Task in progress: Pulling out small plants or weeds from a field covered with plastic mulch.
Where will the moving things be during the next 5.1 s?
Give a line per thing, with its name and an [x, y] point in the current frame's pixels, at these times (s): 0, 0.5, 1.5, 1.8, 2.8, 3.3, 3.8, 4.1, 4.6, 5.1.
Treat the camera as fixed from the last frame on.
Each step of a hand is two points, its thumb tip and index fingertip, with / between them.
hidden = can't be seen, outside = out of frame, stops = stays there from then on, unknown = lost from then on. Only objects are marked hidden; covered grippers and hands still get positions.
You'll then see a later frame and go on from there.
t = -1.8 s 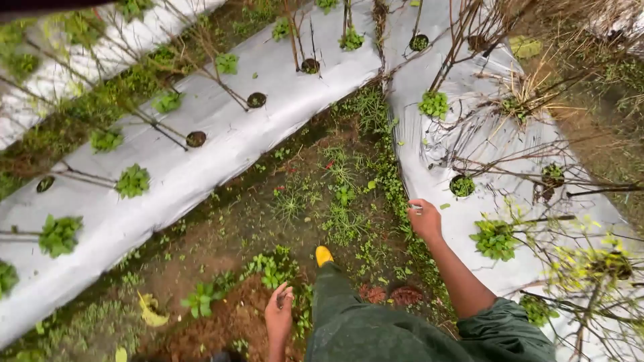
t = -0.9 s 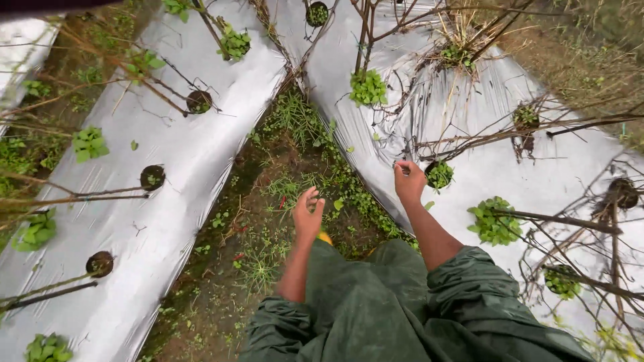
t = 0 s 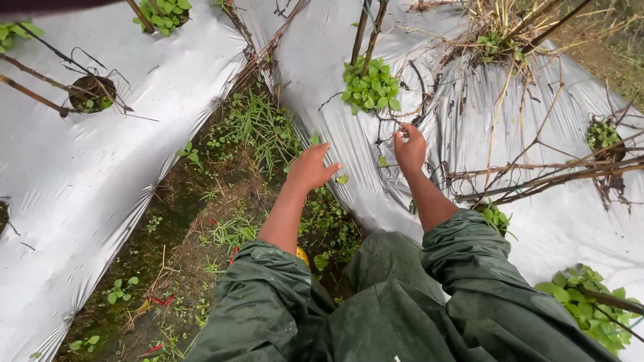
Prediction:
bunch of small green leafy seedlings: hidden [397, 100] [341, 124] [338, 127] [311, 127] [317, 126] [318, 125] [317, 126] [317, 125] [333, 128]
left hand: [339, 163]/[329, 144] [335, 162]/[324, 144] [334, 135]/[322, 118] [336, 138]/[330, 124] [309, 136]/[308, 132] [316, 135]/[314, 131] [318, 133]/[314, 131] [318, 134]/[314, 131] [317, 134]/[313, 130] [329, 137]/[329, 134]
right hand: [396, 134]/[402, 125] [390, 104]/[396, 98] [345, 124]/[346, 122] [345, 126]/[344, 123] [389, 97]/[400, 87] [392, 89]/[392, 89] [391, 93]/[392, 87] [393, 88]/[396, 85] [405, 88]/[405, 84] [346, 124]/[343, 118]

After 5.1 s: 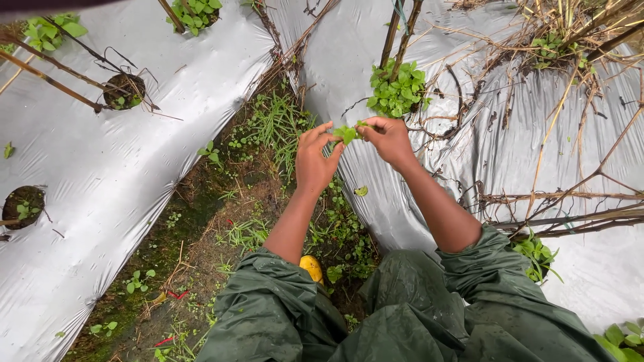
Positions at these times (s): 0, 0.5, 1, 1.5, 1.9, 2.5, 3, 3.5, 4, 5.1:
bunch of small green leafy seedlings: [345, 134] [342, 131] [332, 126] [328, 125] [330, 126] [339, 134] [346, 134] [320, 129] [327, 130] [306, 140]
left hand: [340, 144]/[340, 140] [338, 142]/[334, 140] [333, 138]/[323, 130] [329, 136]/[317, 125] [329, 137]/[317, 124] [335, 136]/[335, 133] [343, 140]/[341, 135] [319, 139]/[311, 125] [322, 137]/[319, 131] [304, 149]/[300, 143]
right hand: [360, 130]/[357, 123] [406, 103]/[403, 98] [398, 110]/[399, 106] [402, 108]/[403, 104] [408, 104]/[410, 101] [361, 124]/[360, 118] [395, 126]/[394, 122] [396, 112]/[403, 109] [393, 108]/[398, 106] [394, 114]/[400, 106]

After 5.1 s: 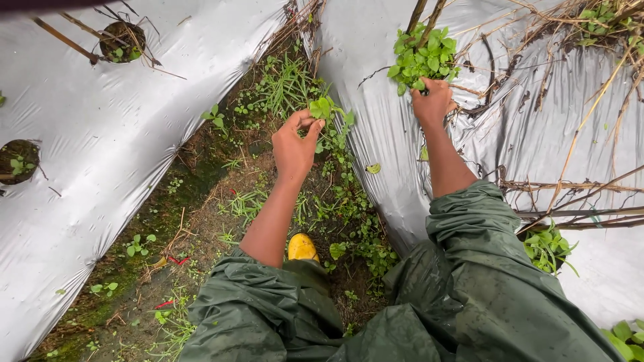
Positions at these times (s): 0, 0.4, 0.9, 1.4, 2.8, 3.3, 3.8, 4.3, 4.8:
bunch of small green leafy seedlings: [321, 110] [319, 108] [329, 107] [329, 107] [284, 141] [266, 135] [257, 100] [319, 85] [354, 82]
left hand: [318, 120]/[314, 113] [317, 120]/[312, 113] [327, 119]/[324, 113] [329, 121]/[318, 110] [282, 158]/[270, 145] [269, 149]/[253, 140] [258, 111]/[244, 104] [314, 95]/[307, 87] [350, 92]/[348, 85]
right hand: [414, 90]/[421, 80] [419, 85]/[420, 85] [420, 86]/[423, 84] [430, 71]/[434, 67] [303, 131]/[309, 107] [402, 89]/[410, 79] [401, 82]/[403, 78] [403, 86]/[409, 84] [403, 90]/[410, 88]

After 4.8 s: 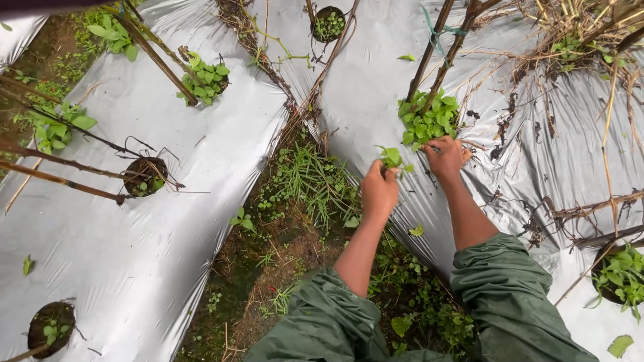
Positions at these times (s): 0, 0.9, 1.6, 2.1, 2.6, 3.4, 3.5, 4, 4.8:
bunch of small green leafy seedlings: [392, 161] [373, 164] [384, 152] [393, 145] [370, 145] [378, 148] [377, 149] [374, 151] [370, 144]
left hand: [392, 171]/[385, 164] [376, 174]/[364, 168] [389, 161]/[374, 157] [396, 157]/[382, 148] [373, 157]/[363, 149] stops
right hand: [422, 148]/[428, 145] [426, 145]/[431, 143] [427, 145]/[428, 144] [401, 152]/[402, 154] [438, 132]/[431, 126] [435, 139]/[432, 139] [435, 139]/[432, 139] [437, 134]/[437, 134] [383, 152]/[381, 148]

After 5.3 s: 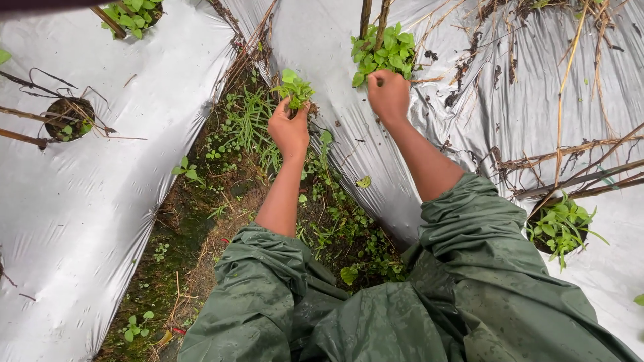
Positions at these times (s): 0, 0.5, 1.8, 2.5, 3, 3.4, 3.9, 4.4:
left hand: [304, 105]/[291, 98] [308, 109]/[299, 106] [300, 101]/[293, 95] [297, 104]/[285, 101] [299, 104]/[286, 103] [299, 104]/[288, 103] [306, 104]/[297, 100] [313, 104]/[307, 98]
right hand: [368, 81]/[365, 80] [368, 87]/[367, 77] [307, 93]/[303, 87] [374, 83]/[376, 84] [377, 77]/[378, 75] [375, 75]/[375, 77] [334, 86]/[333, 84] [324, 100]/[314, 91]

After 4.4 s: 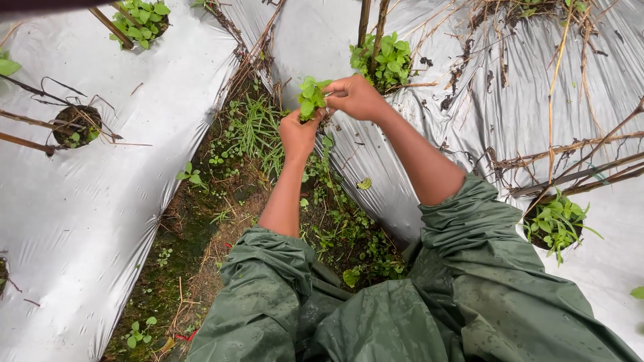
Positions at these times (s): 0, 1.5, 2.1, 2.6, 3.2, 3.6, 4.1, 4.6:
bunch of small green leafy seedlings: [312, 98] [306, 97] [297, 103] [274, 101] [287, 101] [290, 99] [299, 98] [297, 103]
left hand: [319, 108]/[313, 102] [314, 112]/[299, 102] [308, 110]/[306, 110] [284, 111]/[276, 108] [298, 111]/[289, 106] [301, 111]/[284, 107] [305, 107]/[293, 98] [305, 111]/[293, 101]
right hand: [330, 102]/[320, 95] [391, 60]/[391, 63] [307, 102]/[304, 102] [411, 109]/[413, 111] [391, 78]/[394, 78] [392, 66]/[395, 75] [315, 99]/[314, 96] [313, 107]/[306, 103]

